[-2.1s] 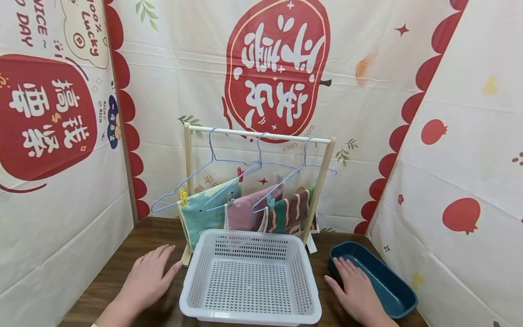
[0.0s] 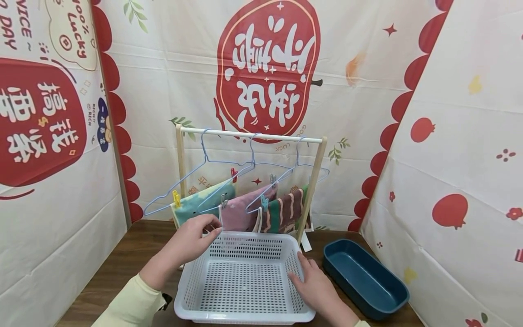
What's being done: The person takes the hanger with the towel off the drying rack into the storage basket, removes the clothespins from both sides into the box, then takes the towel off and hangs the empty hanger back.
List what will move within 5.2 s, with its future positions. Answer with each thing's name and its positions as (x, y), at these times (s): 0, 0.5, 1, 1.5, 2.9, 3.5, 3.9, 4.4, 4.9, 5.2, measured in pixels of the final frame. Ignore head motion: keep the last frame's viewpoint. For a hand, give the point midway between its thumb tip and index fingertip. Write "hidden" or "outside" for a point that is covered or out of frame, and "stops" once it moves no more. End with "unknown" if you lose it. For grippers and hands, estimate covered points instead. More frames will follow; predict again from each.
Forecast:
blue wire hanger: (297, 165) (297, 165) (297, 165) (297, 165) (297, 166) (296, 159) (294, 156) (293, 154) stops
teal clothespin: (264, 202) (264, 202) (264, 202) (264, 202) (263, 196) (261, 193) (260, 192) (259, 190) (257, 189) (255, 191)
left hand: (230, 230) (249, 211) (261, 200) (272, 197) (267, 191) (265, 185) (263, 183) (261, 181) stops

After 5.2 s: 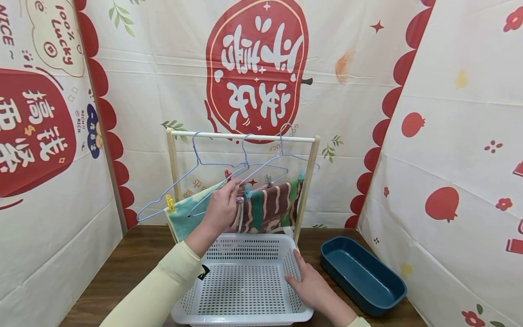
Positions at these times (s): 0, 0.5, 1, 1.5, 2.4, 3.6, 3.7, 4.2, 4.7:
blue wire hanger: (281, 155) (273, 155) (267, 156) (262, 156) (256, 161) (253, 183) (253, 185) (253, 193) (253, 198)
brown and green striped towel: (269, 207) (262, 207) (256, 209) (250, 210) (246, 223) (245, 242) (245, 244) (244, 253) (244, 259)
teal clothespin: (302, 176) (295, 175) (291, 177) (286, 176) (283, 182) (286, 209) (286, 211) (285, 220) (286, 225)
teal clothespin: (248, 192) (240, 194) (231, 196) (221, 196) (209, 200) (204, 220) (205, 222) (207, 231) (207, 236)
left hand: (251, 184) (242, 186) (233, 188) (222, 189) (209, 193) (204, 210) (205, 213) (207, 222) (208, 227)

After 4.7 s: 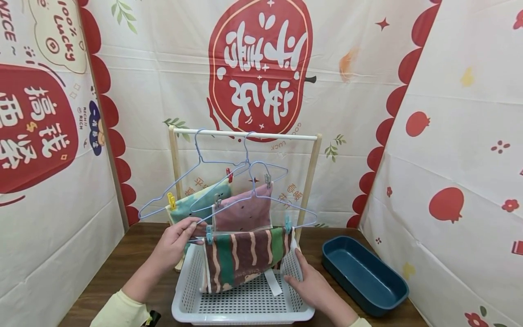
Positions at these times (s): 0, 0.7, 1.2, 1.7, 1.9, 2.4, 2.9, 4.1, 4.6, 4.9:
blue wire hanger: (255, 197) (256, 208) (256, 211) (257, 212) (258, 213) (260, 216) stops
brown and green striped towel: (246, 258) (247, 266) (246, 268) (248, 269) (248, 271) (248, 273) stops
teal clothespin: (288, 224) (287, 235) (288, 239) (289, 241) (290, 242) (291, 246) (292, 247) (293, 250) (298, 244) (303, 240)
teal clothespin: (209, 234) (210, 243) (210, 246) (211, 247) stops
left hand: (210, 226) (211, 232) (212, 234) (213, 235) stops
right hand: (298, 262) (299, 262) (302, 258) (306, 248) (302, 244) (298, 242) (296, 246) (301, 243) (303, 243) (307, 240)

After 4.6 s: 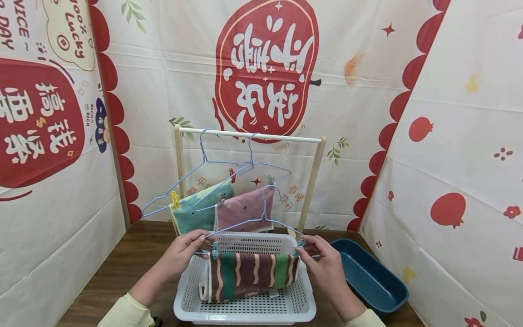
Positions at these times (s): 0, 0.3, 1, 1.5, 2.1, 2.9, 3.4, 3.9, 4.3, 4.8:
teal clothespin: (301, 245) (305, 242) (329, 227) (336, 232) (335, 245) (334, 256) (334, 259) (335, 261) stops
right hand: (305, 244) (309, 242) (336, 227) (344, 231) (344, 249) (343, 256) (344, 259) (343, 260) (342, 253) (334, 232)

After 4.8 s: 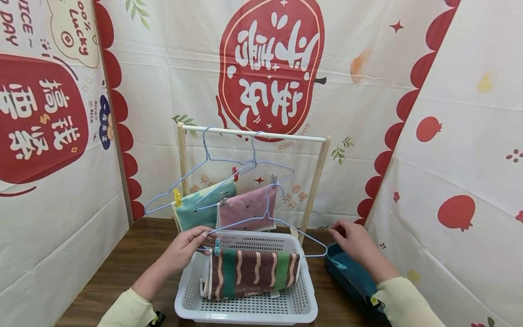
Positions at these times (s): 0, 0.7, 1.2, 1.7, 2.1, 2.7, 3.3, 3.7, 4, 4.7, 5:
brown and green striped towel: (253, 274) (252, 274) (249, 276) (247, 283) (244, 283) (244, 282) (244, 282) (244, 281) (249, 277) (252, 272) (252, 272)
teal clothespin: (217, 247) (217, 247) (217, 247) (218, 246) (218, 246) (218, 246) (218, 250) (222, 242) (235, 241) (272, 231) (286, 226)
right hand: (338, 233) (287, 243) (252, 249) (226, 245) (224, 245) (224, 245) (227, 246) (231, 245) (243, 244) (278, 234) (292, 229)

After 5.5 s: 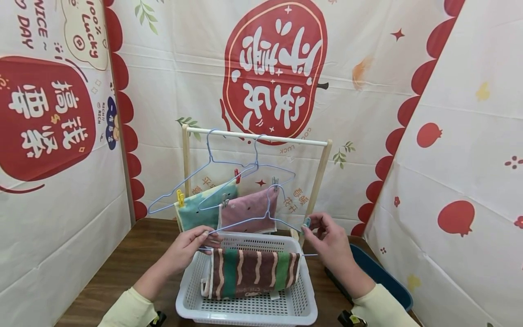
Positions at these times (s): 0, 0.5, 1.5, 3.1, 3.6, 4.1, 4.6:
teal clothespin: (307, 223) (332, 215) (341, 239) (340, 259) (341, 261) stops
right hand: (314, 224) (339, 215) (348, 239) (350, 259) (350, 262) (350, 254) (347, 228)

